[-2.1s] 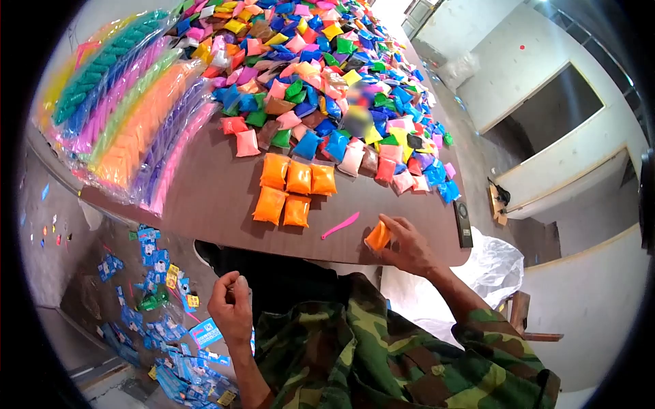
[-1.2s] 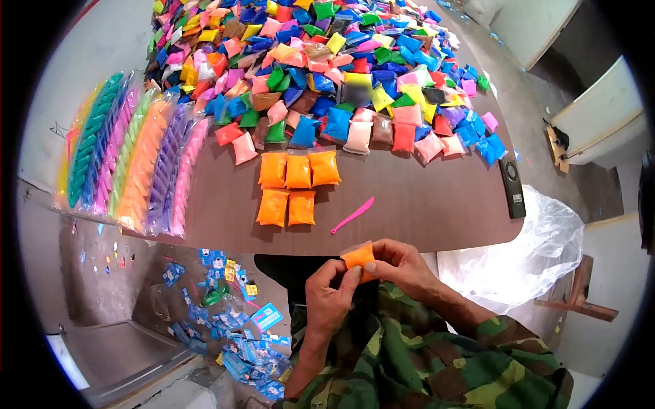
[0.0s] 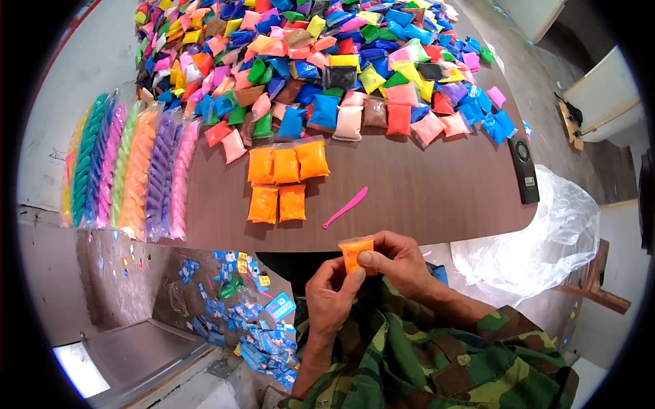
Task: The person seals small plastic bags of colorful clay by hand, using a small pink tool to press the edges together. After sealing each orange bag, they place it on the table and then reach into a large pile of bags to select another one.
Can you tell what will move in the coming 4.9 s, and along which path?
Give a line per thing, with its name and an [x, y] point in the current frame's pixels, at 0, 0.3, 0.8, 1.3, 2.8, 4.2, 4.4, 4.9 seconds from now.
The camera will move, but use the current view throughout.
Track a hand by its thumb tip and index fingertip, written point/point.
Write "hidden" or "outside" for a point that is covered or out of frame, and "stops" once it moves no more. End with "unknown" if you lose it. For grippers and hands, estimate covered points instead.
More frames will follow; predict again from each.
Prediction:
orange clay bag: [356, 255] [350, 256] [309, 238] [288, 202] stops
handful of blue and pink clay bags: hidden hidden hidden hidden hidden [299, 10] outside outside
left hand: [357, 268]/[353, 260] [349, 271]/[344, 262] [305, 251]/[305, 247] [286, 216]/[276, 209] [297, 110]/[279, 91] [318, 20]/[303, 1] [319, 7]/outside outside
right hand: [363, 257]/[355, 248] [355, 256]/[347, 249] [313, 236]/[311, 227] [299, 212]/[304, 201] [329, 126]/[331, 124] [323, 128]/[327, 126] stops

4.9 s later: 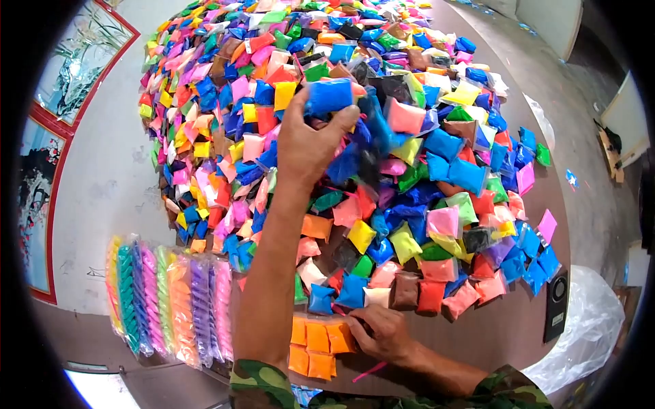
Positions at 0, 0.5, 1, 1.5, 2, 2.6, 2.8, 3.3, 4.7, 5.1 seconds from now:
pale orange clay bag: [316, 226] [316, 226] [316, 226] [316, 226] [311, 232] [284, 285] [303, 274] [315, 275] stops
left hand: [356, 113]/[319, 95] [428, 206]/[417, 164] [351, 229]/[340, 211] [266, 216]/[250, 207] [313, 234]/[308, 217] [292, 294]/[284, 282] [309, 281]/[303, 272] [295, 265]/[284, 257] [347, 203]/[320, 157] [317, 244]/[310, 208]

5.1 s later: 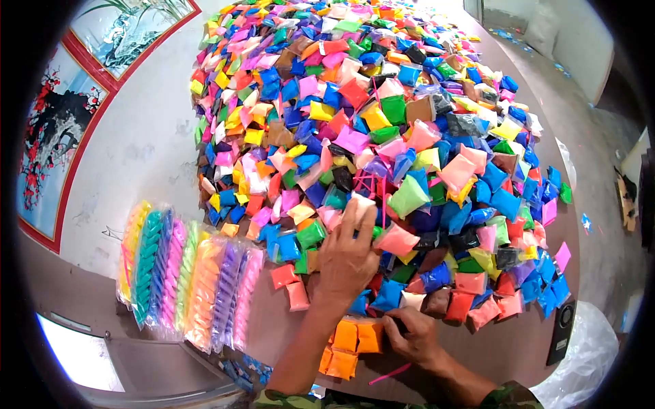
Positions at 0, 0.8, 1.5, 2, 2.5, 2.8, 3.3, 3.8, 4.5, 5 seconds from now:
left hand: [370, 243]/[372, 208] [328, 218]/[327, 202] [473, 225]/[487, 196] [382, 182]/[398, 151] [327, 181]/[333, 151] [315, 196]/[318, 166] [319, 196]/[329, 178] [440, 212]/[441, 203] [438, 209]/[464, 192] [414, 167]/[422, 153]

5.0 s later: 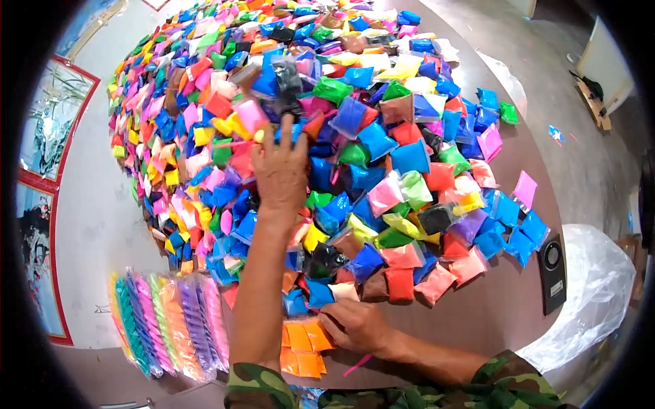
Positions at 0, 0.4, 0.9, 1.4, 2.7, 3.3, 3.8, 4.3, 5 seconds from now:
orange clay bag: hidden [279, 151] [279, 151] [320, 146] outside outside outside outside outside
left hand: [297, 153]/[300, 136] [259, 158]/[249, 138] [236, 171]/[227, 152] [318, 158]/[314, 147] [319, 395]/[312, 388] [345, 407]/[342, 400] outside/[344, 401] [350, 408]/[351, 404] [357, 408]/[355, 403]
right hand: [322, 320]/[325, 311] [322, 320]/[324, 312] [321, 319]/[324, 312] [321, 319]/[323, 312] [329, 398]/[322, 386] [354, 408]/[350, 397] outside/[352, 399] stops

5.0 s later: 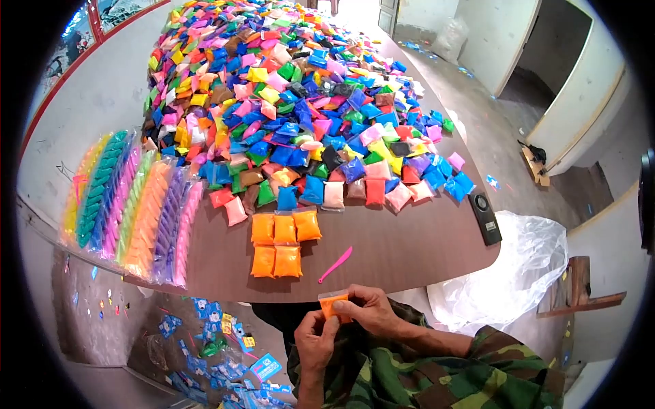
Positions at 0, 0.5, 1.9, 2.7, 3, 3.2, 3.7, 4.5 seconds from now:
orange clay bag: [335, 307] [338, 302] [324, 308] [321, 309] [323, 309] [326, 310] [330, 308] [331, 311]
left hand: [336, 317]/[331, 315] [331, 318]/[331, 316] [325, 316]/[321, 312] [323, 320]/[320, 314] [323, 322]/[322, 316] [325, 321]/[323, 316] [329, 318]/[327, 314] [332, 311]/[327, 305]
right hand: [339, 305]/[333, 303] [340, 304]/[333, 296] [331, 310]/[322, 305] [327, 317]/[320, 309] [329, 317]/[320, 310] [332, 313]/[325, 309] [336, 313]/[330, 311] [343, 317]/[337, 309]

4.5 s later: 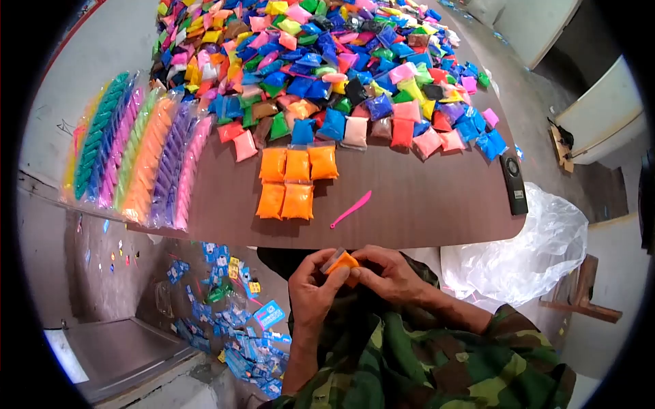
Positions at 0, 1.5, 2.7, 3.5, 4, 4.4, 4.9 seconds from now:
orange clay bag: [342, 264] [349, 262] [341, 259] [343, 257] [347, 261] [359, 250] [395, 210]
left hand: [342, 264]/[338, 256] [346, 270]/[341, 262] [342, 267]/[340, 260] [345, 273]/[342, 268] [346, 268]/[342, 266] [357, 252]/[352, 250] [358, 233]/[351, 216]
right hand: [354, 272]/[348, 262] [357, 271]/[351, 261] [349, 271]/[342, 259] [350, 266]/[343, 258] [353, 263]/[350, 255] [367, 250]/[364, 240] [402, 227]/[406, 203]

